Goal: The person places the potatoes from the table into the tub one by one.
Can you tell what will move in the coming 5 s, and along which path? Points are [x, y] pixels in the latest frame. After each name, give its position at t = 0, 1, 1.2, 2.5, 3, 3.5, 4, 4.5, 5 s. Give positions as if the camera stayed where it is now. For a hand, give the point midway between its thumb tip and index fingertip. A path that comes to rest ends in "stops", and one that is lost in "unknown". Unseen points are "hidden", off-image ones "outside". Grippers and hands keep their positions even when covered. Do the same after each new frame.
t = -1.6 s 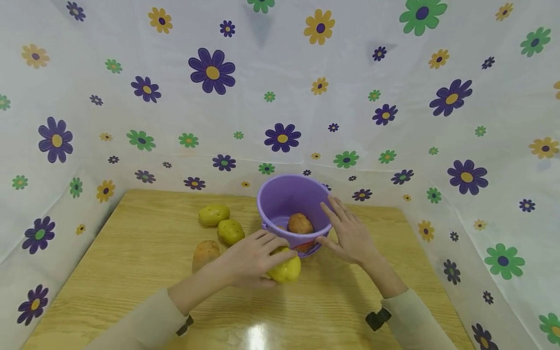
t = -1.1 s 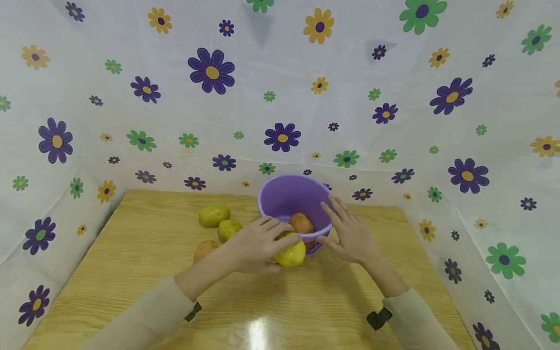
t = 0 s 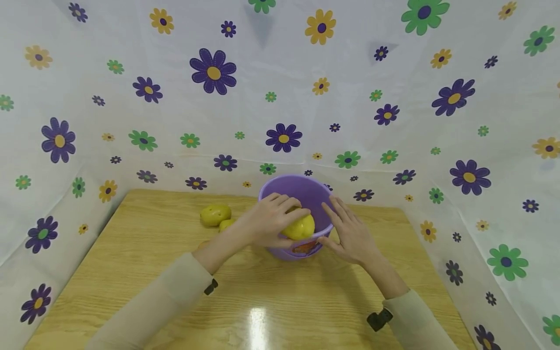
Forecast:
yellow potato: [298, 226] [292, 208] [292, 208] [280, 217] stops
left hand: [303, 226] [298, 209] [298, 209] [299, 210] [296, 213] [291, 219] [283, 227] [272, 234] [263, 238]

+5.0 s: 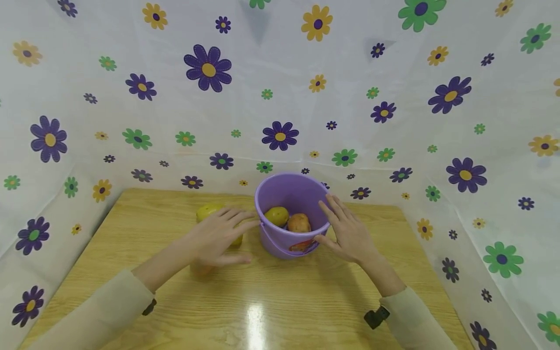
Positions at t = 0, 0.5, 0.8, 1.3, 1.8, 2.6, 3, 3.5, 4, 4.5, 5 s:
brown potato: [203, 268] [203, 268] [203, 268] [203, 268] [203, 268] [207, 260] [207, 260] [209, 263] [216, 264] [225, 263] [230, 254]
left hand: [260, 237] [243, 246] [234, 249] [224, 254] [220, 258] [218, 257] [219, 257] [220, 260] [227, 261] [236, 259] [240, 250]

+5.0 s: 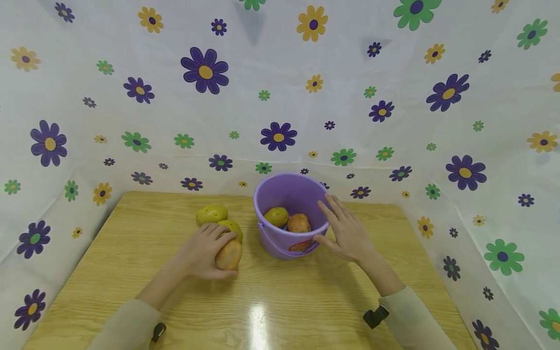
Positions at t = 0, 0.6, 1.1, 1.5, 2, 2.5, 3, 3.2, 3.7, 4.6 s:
brown potato: [227, 255] [230, 238] [238, 231] [245, 224] [253, 218] [261, 212] [270, 209] [273, 209] [278, 209] [285, 205]
left hand: [240, 251] [242, 235] [249, 228] [256, 222] [264, 216] [272, 210] [280, 209] [282, 208] [288, 210] [295, 205]

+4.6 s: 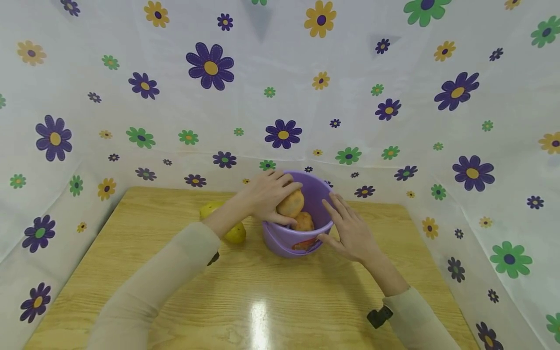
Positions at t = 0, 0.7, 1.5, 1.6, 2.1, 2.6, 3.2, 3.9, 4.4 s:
brown potato: [290, 203] [290, 205] [305, 223] stops
left hand: [300, 203] [300, 206] [293, 207] [293, 208] [288, 213] [278, 216] [266, 214] [253, 222] [250, 230]

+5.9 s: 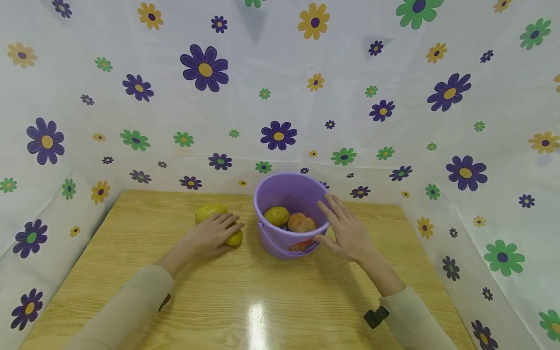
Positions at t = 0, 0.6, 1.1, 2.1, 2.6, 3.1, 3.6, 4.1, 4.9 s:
yellow potato with dark spots: [231, 235] [231, 235] [230, 236] [229, 237] [232, 230] [232, 221] [233, 210] [239, 205] [256, 197]
left hand: [242, 235] [241, 236] [239, 236] [239, 238] [242, 231] [241, 223] [243, 211] [249, 207] [267, 201]

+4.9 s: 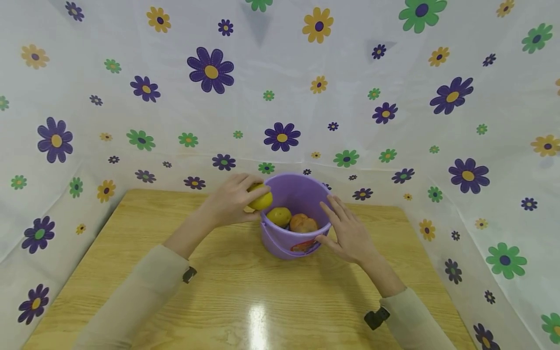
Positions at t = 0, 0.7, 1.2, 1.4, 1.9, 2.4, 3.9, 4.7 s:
yellow potato with dark spots: [259, 196] [277, 197] [284, 201] [286, 203] [287, 205] [283, 209] [292, 212] [292, 212]
left hand: [270, 202] [284, 202] [292, 205] [293, 207] [293, 209] [290, 209] [275, 206] [252, 204]

